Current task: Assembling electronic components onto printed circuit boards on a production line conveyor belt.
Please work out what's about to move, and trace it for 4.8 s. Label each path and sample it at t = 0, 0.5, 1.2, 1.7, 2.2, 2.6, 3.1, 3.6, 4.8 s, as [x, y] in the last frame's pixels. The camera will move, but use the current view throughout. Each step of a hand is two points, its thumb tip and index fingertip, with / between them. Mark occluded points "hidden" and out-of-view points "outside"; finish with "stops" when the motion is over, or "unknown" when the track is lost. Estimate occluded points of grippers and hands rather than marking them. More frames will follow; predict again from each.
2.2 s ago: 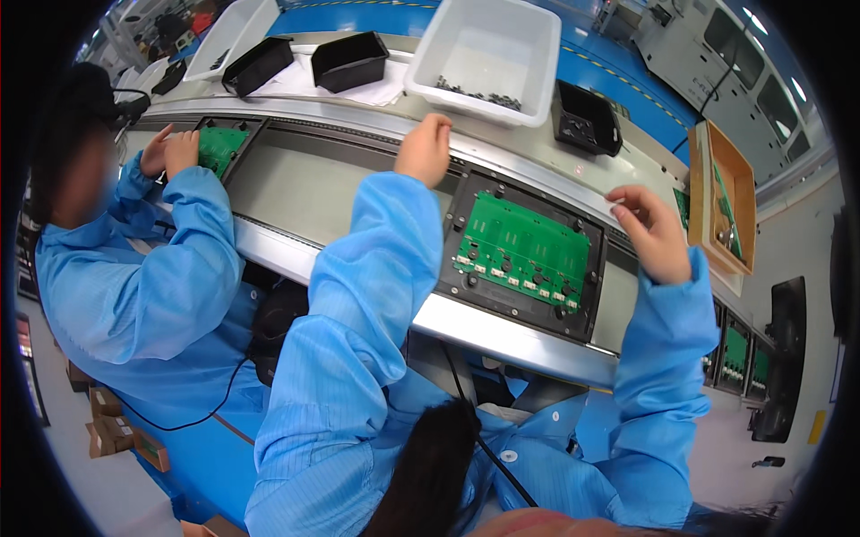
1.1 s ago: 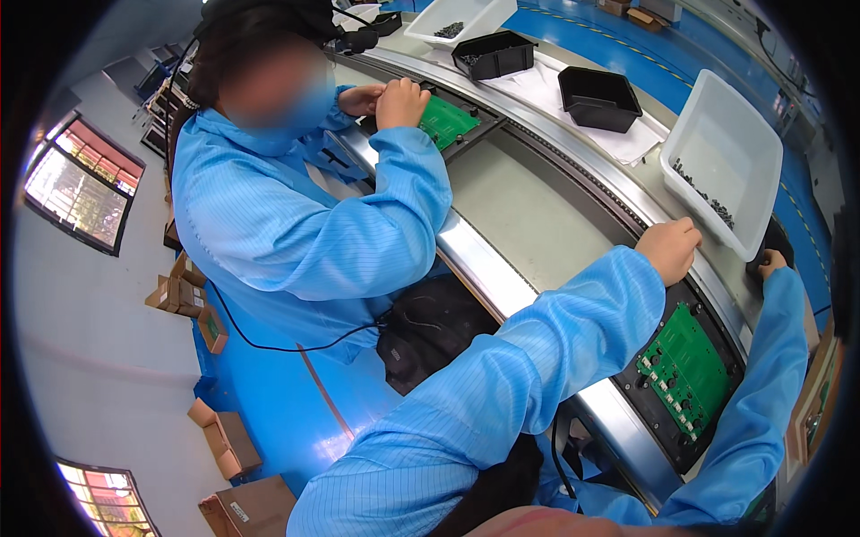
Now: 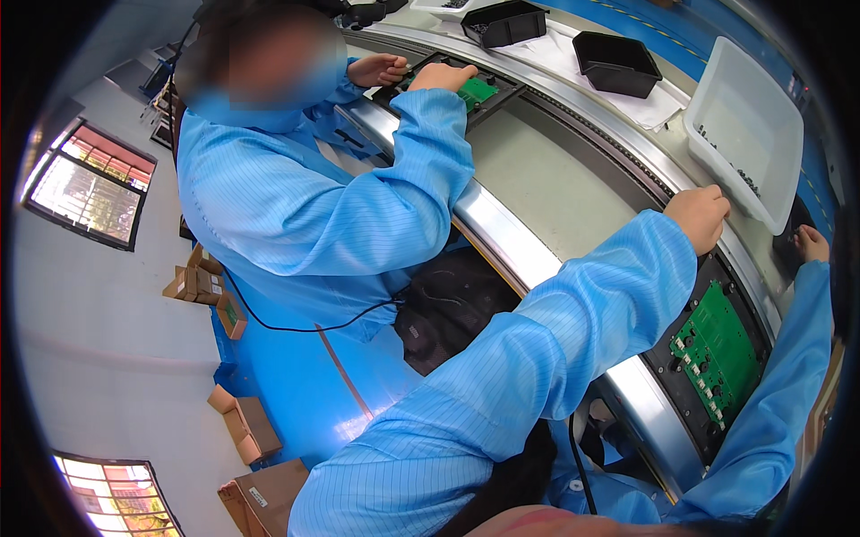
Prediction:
green circuit board in black carrier: [714, 354] [714, 354] [714, 354] [713, 358] [720, 357] [716, 356] [740, 423] stops
left hand: [714, 219]/[720, 215] [715, 219]/[722, 216] [711, 217]/[717, 212] [704, 253]/[697, 237] [694, 263]/[690, 246] [681, 249]/[679, 236] [746, 332]/[748, 316] [756, 435]/[762, 428] [710, 378]/[713, 369]
right hand: [802, 227]/[800, 226] [807, 225]/[804, 226] [806, 207]/[804, 214] [829, 243]/[825, 260] [799, 337]/[789, 362] [793, 369]/[782, 390] [772, 388]/[762, 402] [768, 404]/[751, 421] [781, 371]/[771, 389]

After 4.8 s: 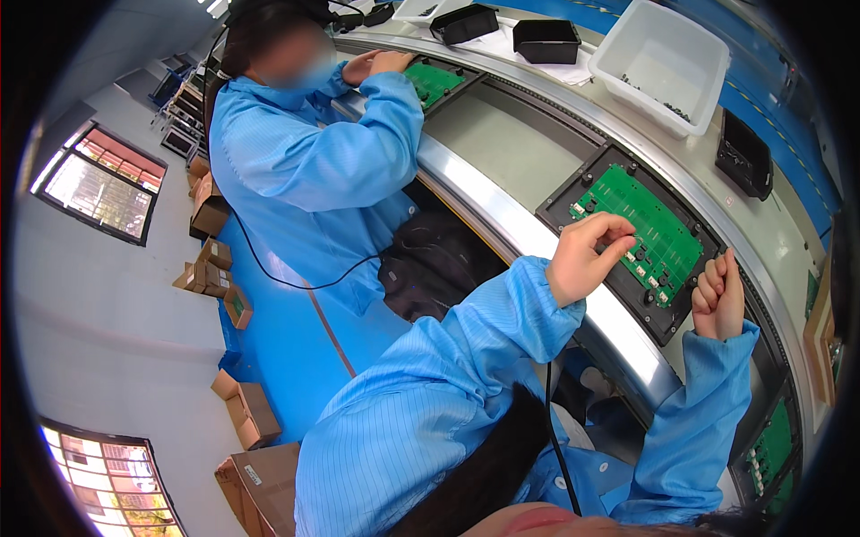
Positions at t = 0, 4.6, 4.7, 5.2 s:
left hand: [630, 248]/[630, 237] [641, 255]/[644, 251] [648, 263]/[650, 260] [652, 262]/[652, 257]
right hand: [731, 254]/[724, 274] [729, 235]/[724, 253] [730, 235]/[723, 253] [731, 237]/[719, 246]

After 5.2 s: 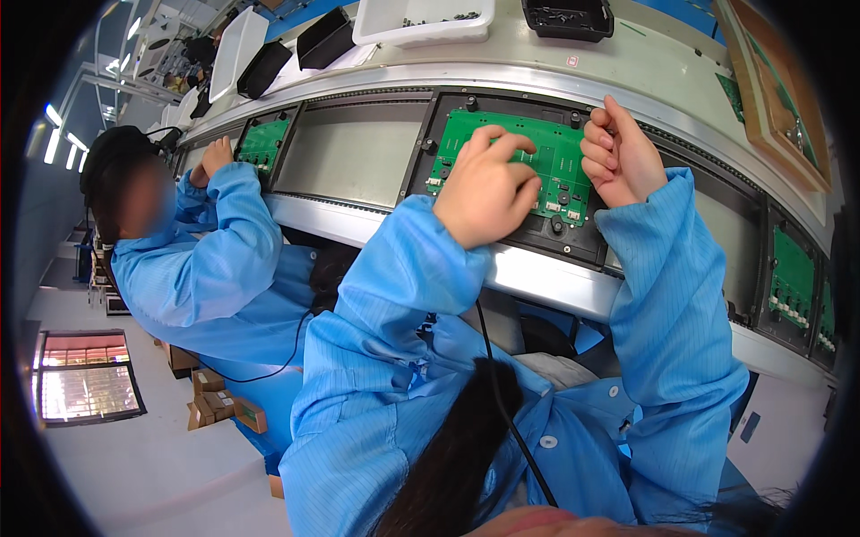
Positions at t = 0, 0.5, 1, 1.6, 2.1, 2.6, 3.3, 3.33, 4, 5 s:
handful of small black capacitors: hidden [573, 156] [568, 161] [583, 149] [593, 152] hidden hidden hidden hidden hidden
left hand: [530, 184]/[528, 178] [537, 146]/[544, 127] [529, 135]/[540, 118] [425, 161]/[425, 150] [398, 143]/[400, 138] [388, 139]/[388, 132] [397, 140]/[393, 133] [397, 140]/[393, 133] [398, 146]/[395, 137] [453, 169]/[459, 164]
right hand: [604, 103]/[593, 121] [584, 106]/[542, 123] [575, 110]/[534, 130] [587, 101]/[548, 117] [592, 109]/[567, 115] [593, 109]/[585, 118] [588, 108]/[581, 116] stops

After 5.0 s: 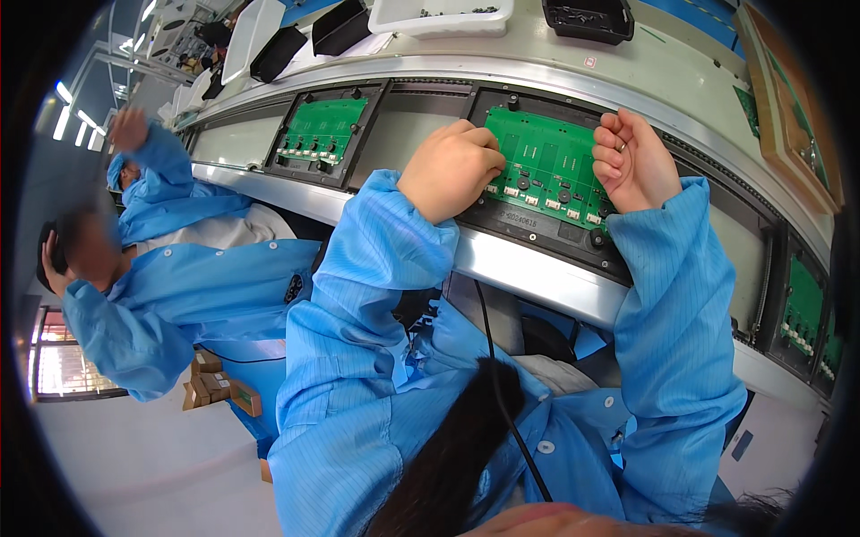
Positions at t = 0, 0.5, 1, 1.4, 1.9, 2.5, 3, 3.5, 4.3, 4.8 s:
green circuit board in black carrier: [550, 170] [550, 170] [550, 170] [550, 170] [570, 166] [673, 192] stops
green circuit board in black carrier: [322, 132] [322, 132] [322, 132] [322, 132] [322, 132] [322, 132] [304, 138] [308, 133] [322, 134] [322, 134]
handful of small black capacitors: hidden hidden hidden [605, 148] hidden hidden hidden hidden hidden [341, 133]
left hand: [490, 169]/[496, 164] [485, 173]/[492, 165] [484, 171]/[494, 163] [466, 148]/[476, 133] [449, 179]/[452, 157] [497, 193]/[510, 170] [353, 169]/[338, 158] [354, 183]/[347, 171] [331, 138]/[332, 128] [304, 127]/[305, 122]

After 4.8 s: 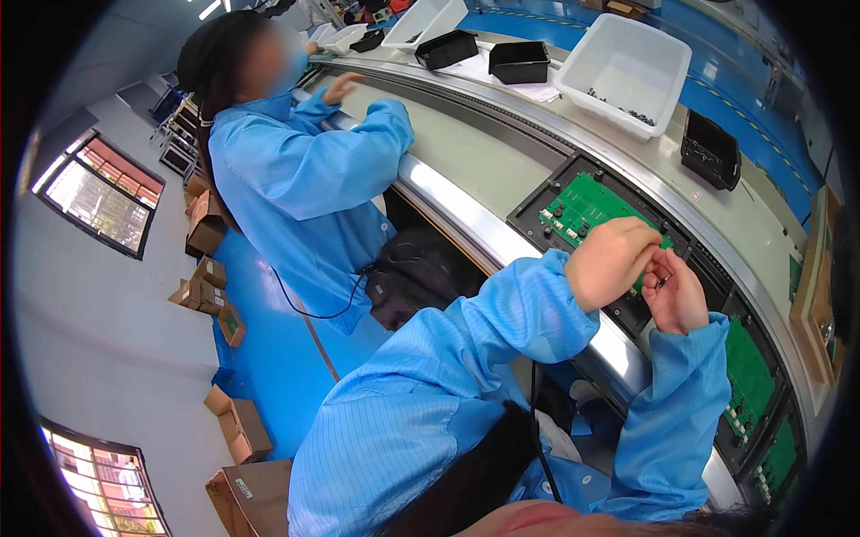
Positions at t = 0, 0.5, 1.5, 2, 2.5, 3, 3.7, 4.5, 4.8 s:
left hand: [651, 256]/[657, 251] [646, 260]/[652, 253] [631, 278]/[635, 277] [630, 279]/[638, 276] [630, 279]/[636, 278] [633, 279]/[636, 277] [635, 278]/[640, 276] [627, 294]/[639, 288] [625, 280]/[631, 274]
right hand: [671, 249]/[648, 250] [663, 257]/[653, 260] [698, 239]/[687, 244] unknown

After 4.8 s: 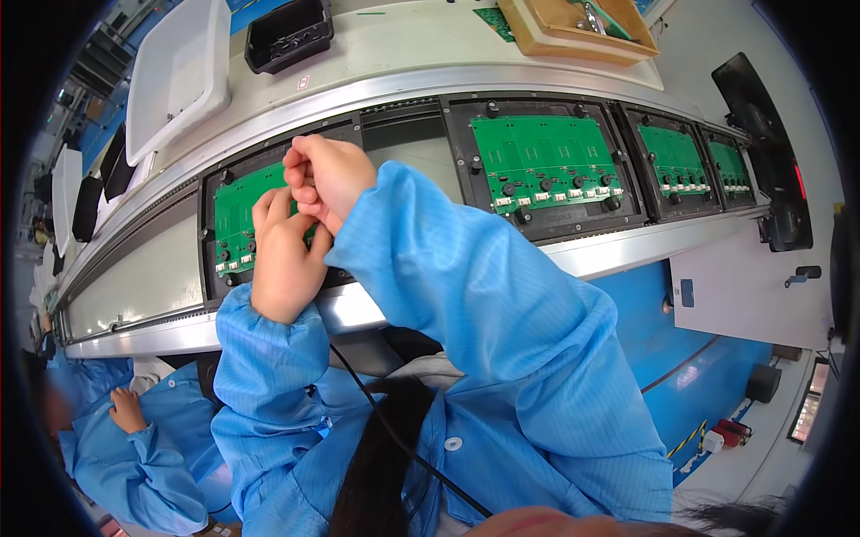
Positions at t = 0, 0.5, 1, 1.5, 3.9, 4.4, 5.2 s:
handful of small black capacitors: hidden [313, 181] [303, 191] [309, 177] [324, 154] [333, 138] [339, 132]
left hand: [322, 230]/[323, 217] [304, 220]/[304, 205] [292, 210]/[296, 191] [248, 208]/[248, 190] [305, 223]/[307, 212] [306, 232]/[307, 220] [311, 210]/[311, 203]
right hand: [300, 147]/[292, 162] [312, 138]/[296, 151] [297, 140]/[272, 166] [293, 138]/[274, 159] [313, 113]/[294, 126] [324, 95]/[305, 107] [330, 94]/[313, 104]

